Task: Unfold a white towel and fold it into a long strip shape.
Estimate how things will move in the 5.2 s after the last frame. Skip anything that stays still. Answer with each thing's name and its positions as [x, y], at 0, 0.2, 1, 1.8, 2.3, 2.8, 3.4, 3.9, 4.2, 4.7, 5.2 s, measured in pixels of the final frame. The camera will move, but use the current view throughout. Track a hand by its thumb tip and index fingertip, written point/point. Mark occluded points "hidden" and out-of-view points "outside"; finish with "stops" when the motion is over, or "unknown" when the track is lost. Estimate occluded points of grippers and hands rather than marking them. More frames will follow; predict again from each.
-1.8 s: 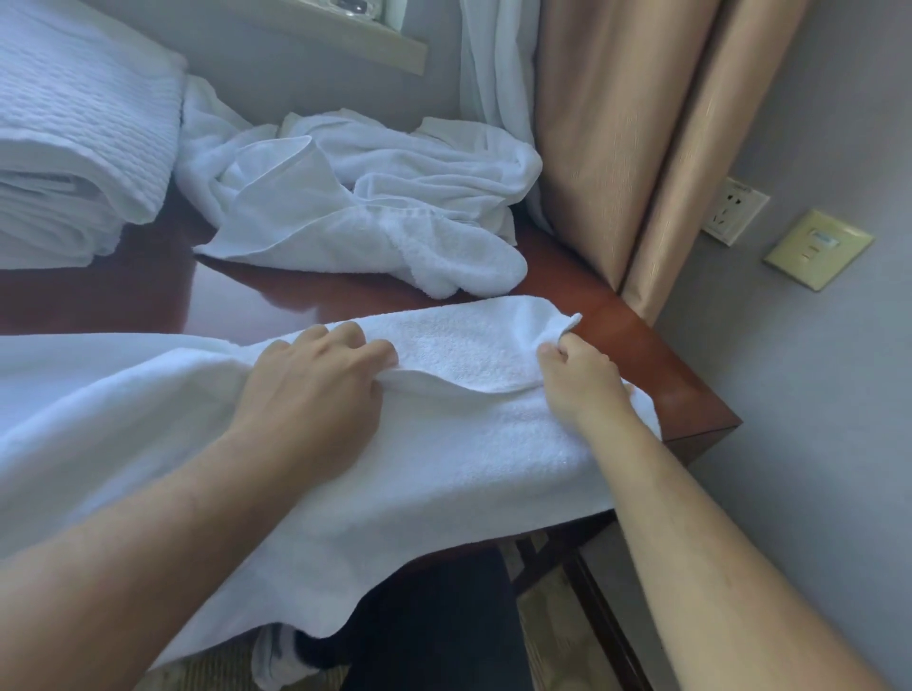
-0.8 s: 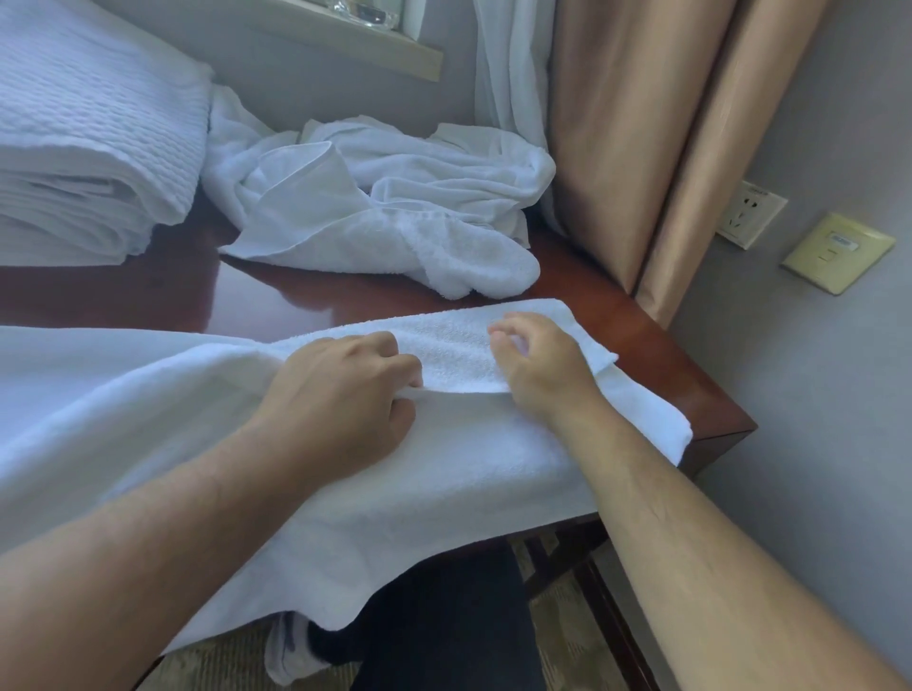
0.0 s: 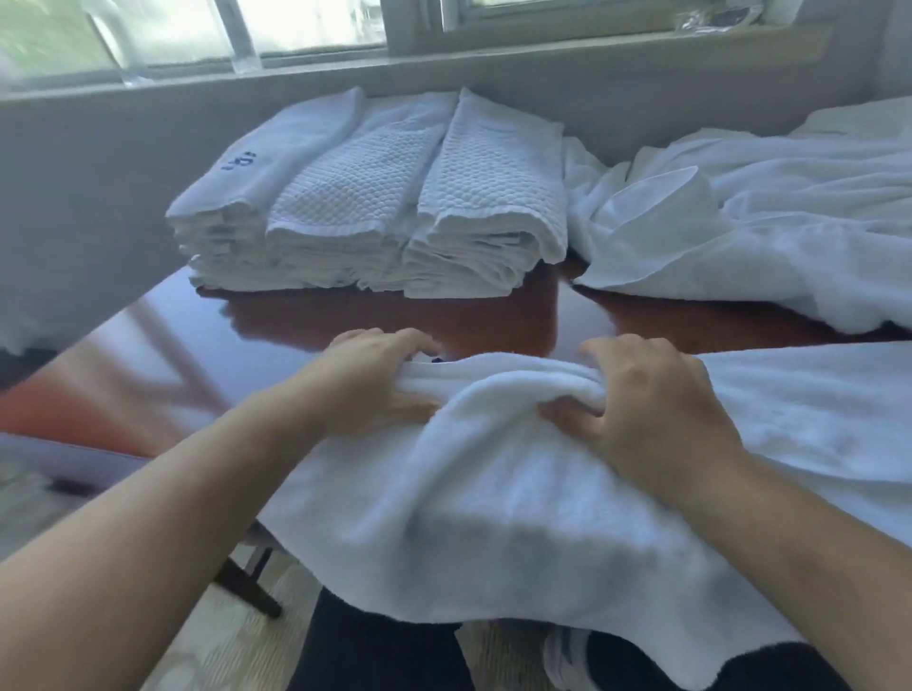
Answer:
white towel with purple flower logo: [584, 492] [633, 464] [642, 434] [600, 425] [595, 424] [604, 424] [606, 459] [625, 452] [566, 437] [524, 446] [520, 443]
left hand: [448, 410]/[438, 350] [468, 374]/[432, 357] [342, 404]/[358, 365] [262, 302]/[267, 326] [292, 336]/[300, 333] [300, 342]/[305, 334] [473, 405]/[474, 402] [387, 398]/[398, 357] [283, 394]/[289, 357] [217, 485]/[228, 500] [235, 512]/[257, 517]
right hand: [541, 406]/[581, 365] [479, 456]/[477, 431] [446, 455]/[473, 434] [439, 378]/[452, 387] [427, 399]/[437, 401] [471, 400]/[464, 397] [636, 416]/[612, 403] [480, 405]/[483, 345] [402, 436]/[410, 372] [359, 491]/[376, 452] [349, 528]/[369, 459]

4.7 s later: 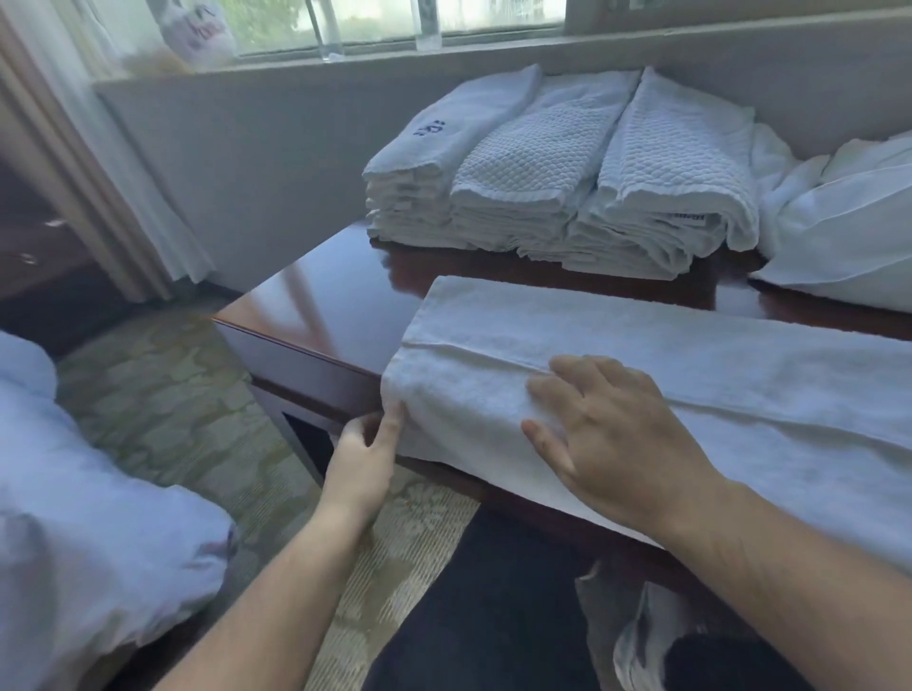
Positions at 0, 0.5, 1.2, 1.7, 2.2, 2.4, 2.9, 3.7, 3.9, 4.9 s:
white towel with purple flower logo: [691, 420] [692, 414] [738, 408] [734, 413] [704, 376] [705, 383] [719, 369] [795, 384] [775, 377] [770, 384]
left hand: [401, 397]/[392, 416] [410, 423]/[421, 433] [431, 333]/[427, 332] [457, 254]/[447, 287] [459, 260]/[446, 288] [508, 283]/[509, 253] outside/[910, 359] outside outside [823, 323]/[768, 317]
right hand: [532, 423]/[537, 398] [521, 452]/[532, 402] [570, 391]/[600, 409] [633, 331]/[682, 354] [621, 301]/[647, 309] [640, 313]/[664, 307] outside outside outside outside

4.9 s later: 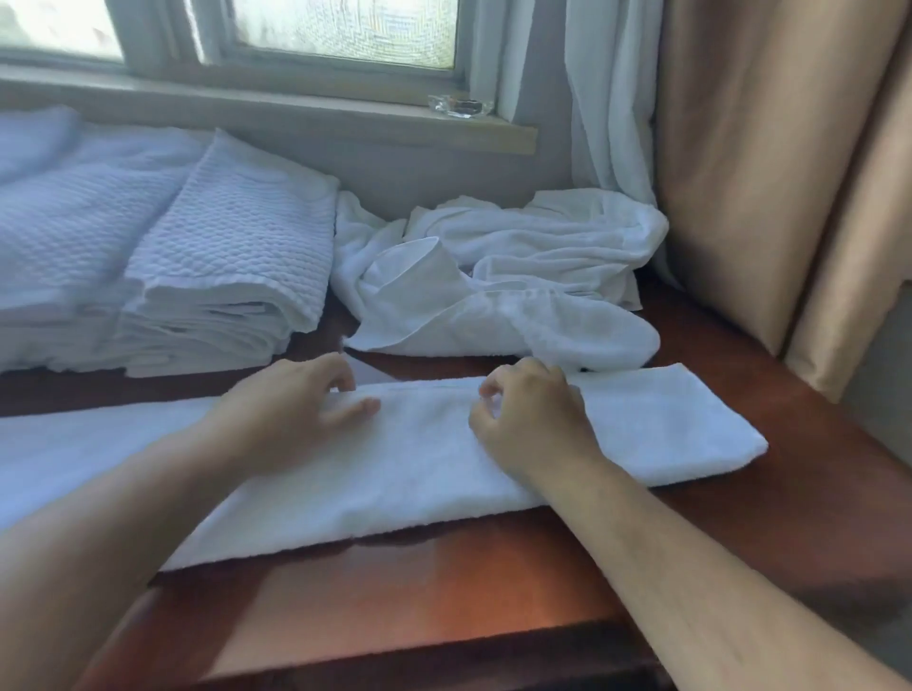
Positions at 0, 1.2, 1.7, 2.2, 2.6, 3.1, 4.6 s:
white towel with purple flower logo: [356, 463] [326, 461] [338, 459] [335, 457] [298, 471] [422, 468] [497, 431]
left hand: [375, 397]/[345, 394] outside outside outside outside [438, 373]/[440, 336] [427, 449]/[389, 376]
right hand: [477, 398]/[483, 390] [168, 466]/[165, 469] [167, 462]/[166, 463] [166, 465]/[161, 468] [143, 383]/[152, 454] [500, 302]/[399, 379] [568, 364]/[551, 376]

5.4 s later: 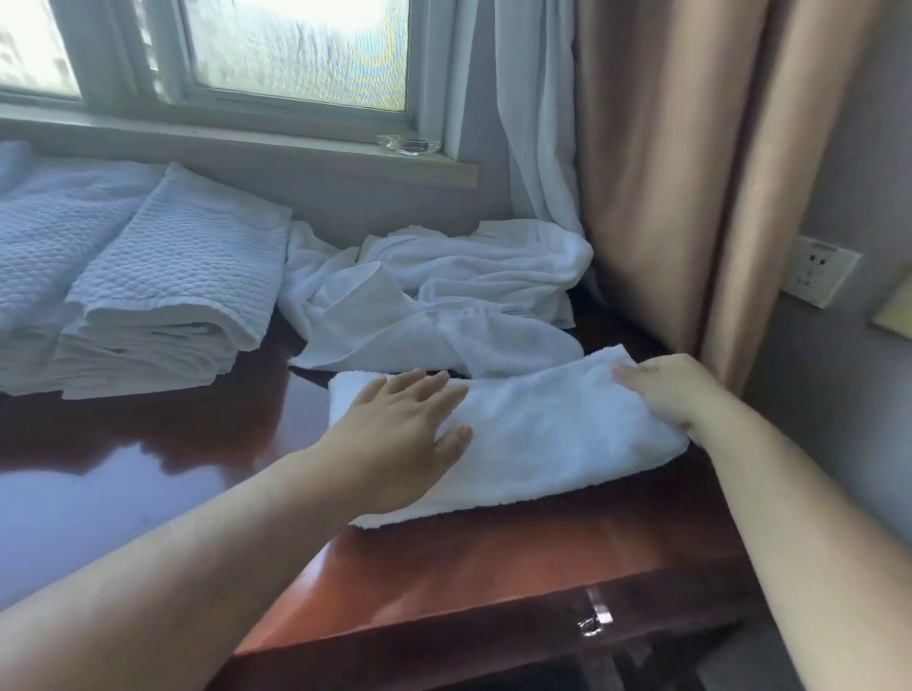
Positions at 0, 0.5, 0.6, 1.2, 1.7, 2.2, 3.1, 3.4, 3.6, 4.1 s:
white towel with purple flower logo: [506, 435] [507, 440] [507, 440] [486, 436] [470, 454] [379, 474] [234, 463] [34, 387] outside outside
left hand: [470, 422]/[469, 374] [470, 424]/[470, 386] [464, 424]/[458, 393] [445, 412]/[443, 376] [424, 438]/[422, 389] [249, 430]/[218, 380] [15, 380]/[64, 375] outside unknown
right hand: [612, 367]/[615, 391] [624, 373]/[616, 399] [615, 376]/[619, 409] [547, 389]/[554, 368] [531, 411]/[546, 385] [328, 444]/[363, 400] [75, 585]/[170, 415] [65, 386]/[83, 384] outside outside

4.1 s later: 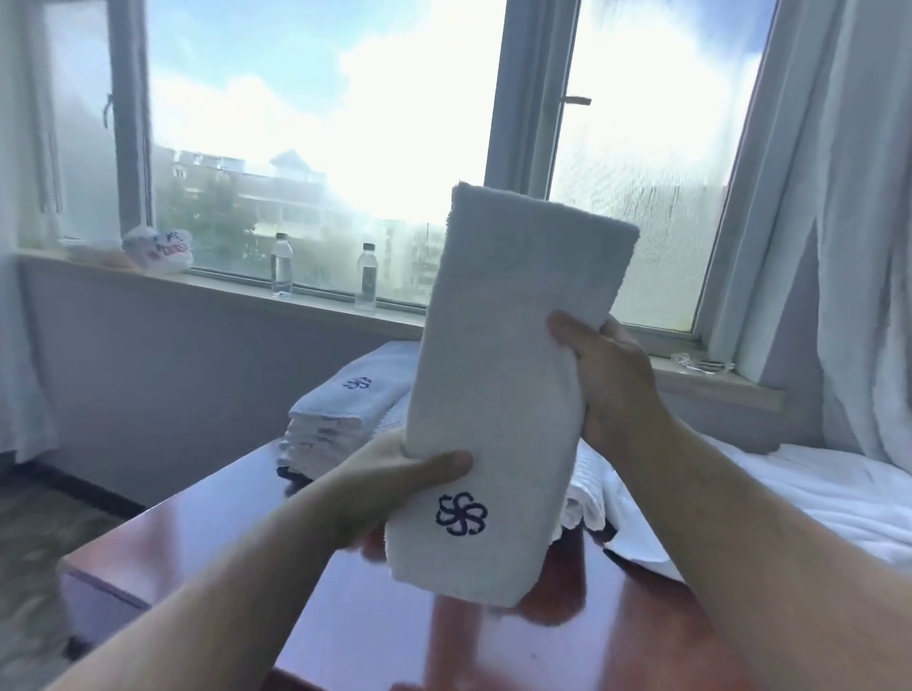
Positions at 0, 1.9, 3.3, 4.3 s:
white towel with purple flower logo: [506, 392] [448, 404] [451, 384] [562, 427]
left hand: [476, 460]/[471, 460] [420, 387]/[402, 375] [442, 449]/[424, 411] [736, 599]/[710, 527]
right hand: [546, 327]/[541, 316] [495, 367]/[499, 377] [475, 406]/[474, 420] [756, 552]/[751, 526]

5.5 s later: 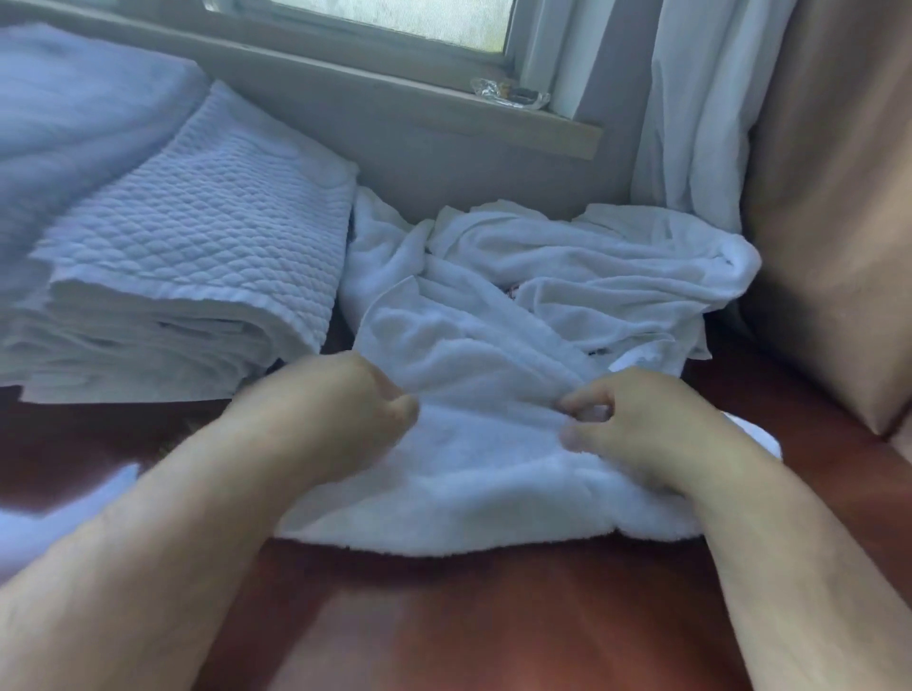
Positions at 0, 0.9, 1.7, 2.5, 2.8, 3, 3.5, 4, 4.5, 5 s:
second white towel with purple logo: [484, 420] [514, 480] [525, 554] [420, 540] [356, 554] [330, 577] [343, 595] [369, 564] [402, 582] [413, 617]
left hand: [417, 389]/[387, 422] [509, 465]/[514, 380] [512, 435]/[448, 468] [380, 468]/[354, 499] [404, 496]/[381, 413] [410, 585]/[440, 491] outside/[450, 553] [403, 462]/[312, 347] [440, 515]/[477, 454] [184, 565]/[157, 510]
right hand: [547, 437]/[541, 412] [745, 473]/[694, 465] [720, 465]/[651, 456] [497, 417]/[520, 442] [489, 530]/[546, 584] [515, 474]/[516, 499] [543, 536]/[556, 544] [599, 499]/[592, 493] [517, 468]/[507, 457] [392, 476]/[443, 502]

